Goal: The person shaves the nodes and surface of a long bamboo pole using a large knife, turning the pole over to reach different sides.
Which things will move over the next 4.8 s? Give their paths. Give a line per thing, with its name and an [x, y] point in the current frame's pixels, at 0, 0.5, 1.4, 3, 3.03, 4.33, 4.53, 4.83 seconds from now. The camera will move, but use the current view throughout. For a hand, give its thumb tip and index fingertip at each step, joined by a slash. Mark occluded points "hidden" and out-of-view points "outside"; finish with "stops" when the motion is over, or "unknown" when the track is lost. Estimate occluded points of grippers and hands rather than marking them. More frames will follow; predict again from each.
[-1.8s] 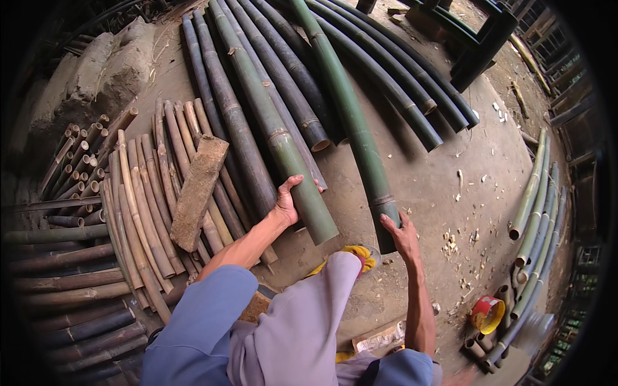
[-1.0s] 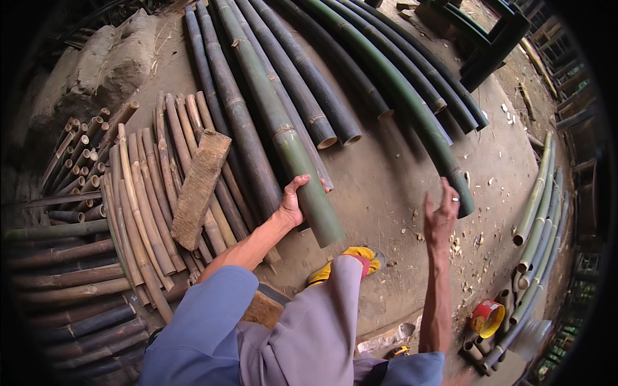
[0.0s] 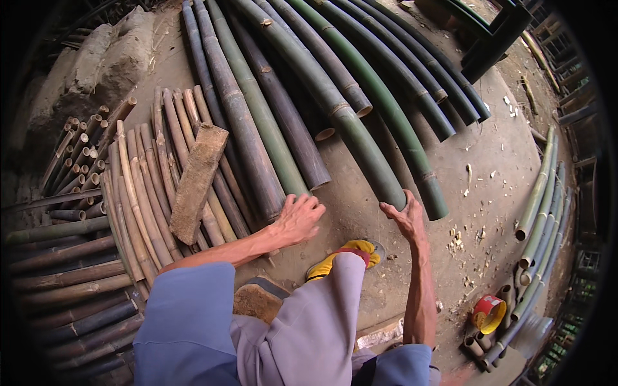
long olive-green bamboo pole: [253, 101] [256, 101] [239, 105] [284, 128] [287, 129] [351, 215] [348, 214] [342, 228]
left hand: [316, 225]/[322, 210] [307, 220]/[311, 195] [274, 228]/[272, 225] [333, 251]/[362, 238] [334, 253]/[363, 240] [353, 256]/[374, 244] [345, 245]/[369, 231] [260, 108]/[251, 112]
right hand: [382, 205]/[396, 196] [369, 208]/[378, 202] [276, 211]/[286, 197] [360, 291]/[385, 263] [359, 293]/[385, 265] [377, 315]/[403, 295] [376, 324]/[399, 303] [409, 366]/[431, 352]

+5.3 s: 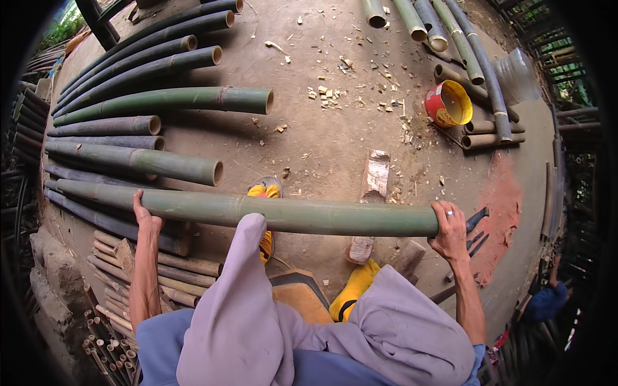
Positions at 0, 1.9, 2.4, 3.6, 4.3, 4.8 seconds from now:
long olive-green bamboo pole: [217, 208] hidden [330, 239] [271, 201] [243, 198] [196, 192]
notched wooden block: [372, 198] [372, 198] [372, 198] [365, 196] [346, 226] [346, 226]

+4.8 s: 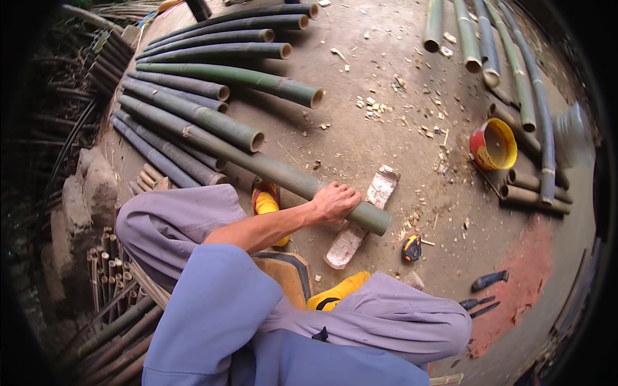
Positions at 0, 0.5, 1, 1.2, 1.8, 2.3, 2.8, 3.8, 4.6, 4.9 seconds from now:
long olive-green bamboo pole: [237, 154] [229, 154] [231, 155] [234, 159] [238, 160] [250, 166] stops
large knife: [481, 312] [507, 274] [398, 224] [381, 225] [378, 225] [381, 226] [373, 212] [367, 215] [374, 221] [382, 210]
left hand: [341, 215]/[353, 198] [342, 224]/[350, 209] [335, 226]/[346, 211] [335, 223]/[347, 208] [306, 207]/[315, 193] [305, 212]/[314, 195] [303, 212]/[315, 194] [305, 210]/[321, 192] [309, 205]/[320, 191] [310, 201]/[319, 190]
right hand: [455, 313]/[465, 317] [467, 290]/[479, 289] [404, 259]/[415, 253] [391, 258]/[403, 254] [391, 262]/[402, 255] [397, 259]/[405, 251] [391, 254]/[400, 249] [384, 256]/[392, 248] [386, 253]/[395, 246] [390, 252]/[398, 242]

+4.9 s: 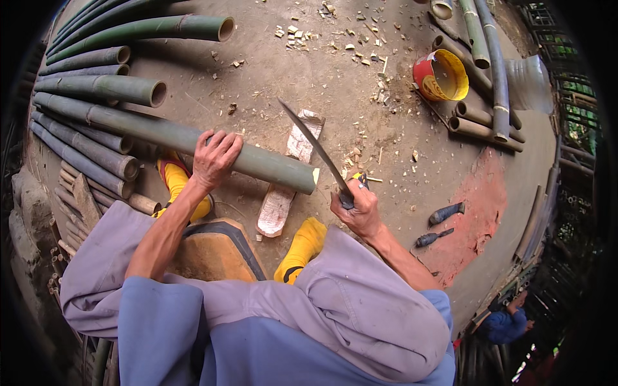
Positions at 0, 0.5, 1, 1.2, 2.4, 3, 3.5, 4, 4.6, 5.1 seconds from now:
large knife: [319, 152] [316, 165] [313, 160] [315, 170] [310, 153] [313, 158] [311, 148] [319, 160] [319, 169] [314, 157]
left hand: [231, 153]/[239, 139] [229, 164]/[238, 143] [227, 168]/[239, 142] [226, 167]/[239, 142] [231, 157]/[240, 141] [224, 164]/[237, 140] [224, 164]/[238, 139] [226, 163]/[239, 140] [228, 158]/[238, 140] [229, 152]/[237, 138]

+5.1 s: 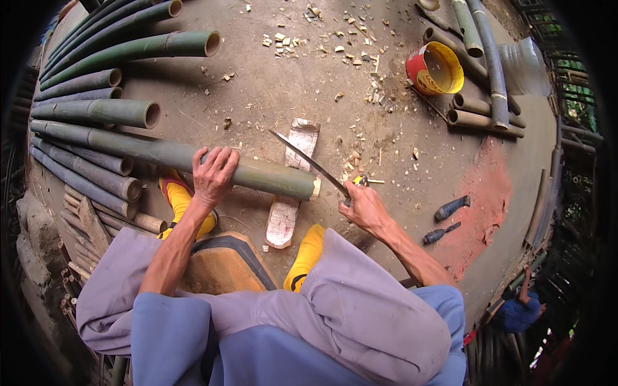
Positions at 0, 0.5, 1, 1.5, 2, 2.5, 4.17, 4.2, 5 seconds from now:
large knife: [314, 164] [315, 154] [317, 170] [311, 157] [314, 170] [305, 160] [307, 167] [306, 166] [301, 169]
left hand: [229, 166]/[235, 152] [218, 179]/[230, 151] [221, 176]/[230, 154] [223, 171]/[229, 152] [224, 174]/[232, 152] [219, 182]/[229, 155] [224, 190]/[231, 157] [224, 189]/[232, 157] [223, 181]/[232, 152]

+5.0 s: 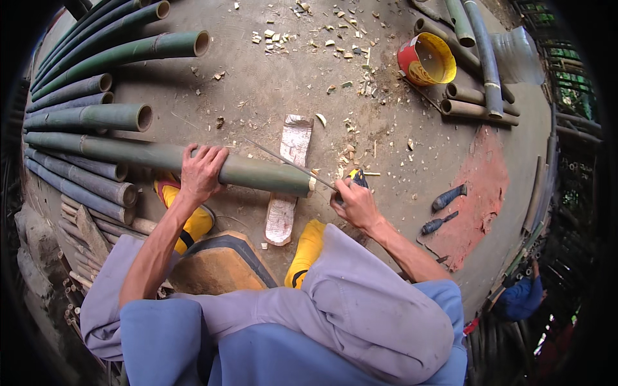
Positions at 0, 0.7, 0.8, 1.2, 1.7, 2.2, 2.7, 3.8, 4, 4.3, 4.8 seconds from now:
long olive-green bamboo pole: [152, 156] [151, 155] [151, 154] [132, 152] [130, 149] [144, 166] [79, 163] hidden hidden [364, 166] [324, 199]
large knife: [295, 165] [309, 165] [307, 160] [305, 140] [324, 167] stops
left hand: [219, 180]/[226, 151] [221, 171]/[224, 151] [220, 170]/[225, 151] [221, 170]/[197, 148] [176, 141]/[179, 141] [133, 180]/[155, 150] [20, 245]/[19, 174] unknown
right hand: [333, 198]/[337, 187] [340, 197]/[344, 187] [340, 199]/[344, 187] [342, 172]/[339, 143] [328, 172]/[332, 129] [401, 227]/[405, 200] [428, 168]/[451, 148] unknown

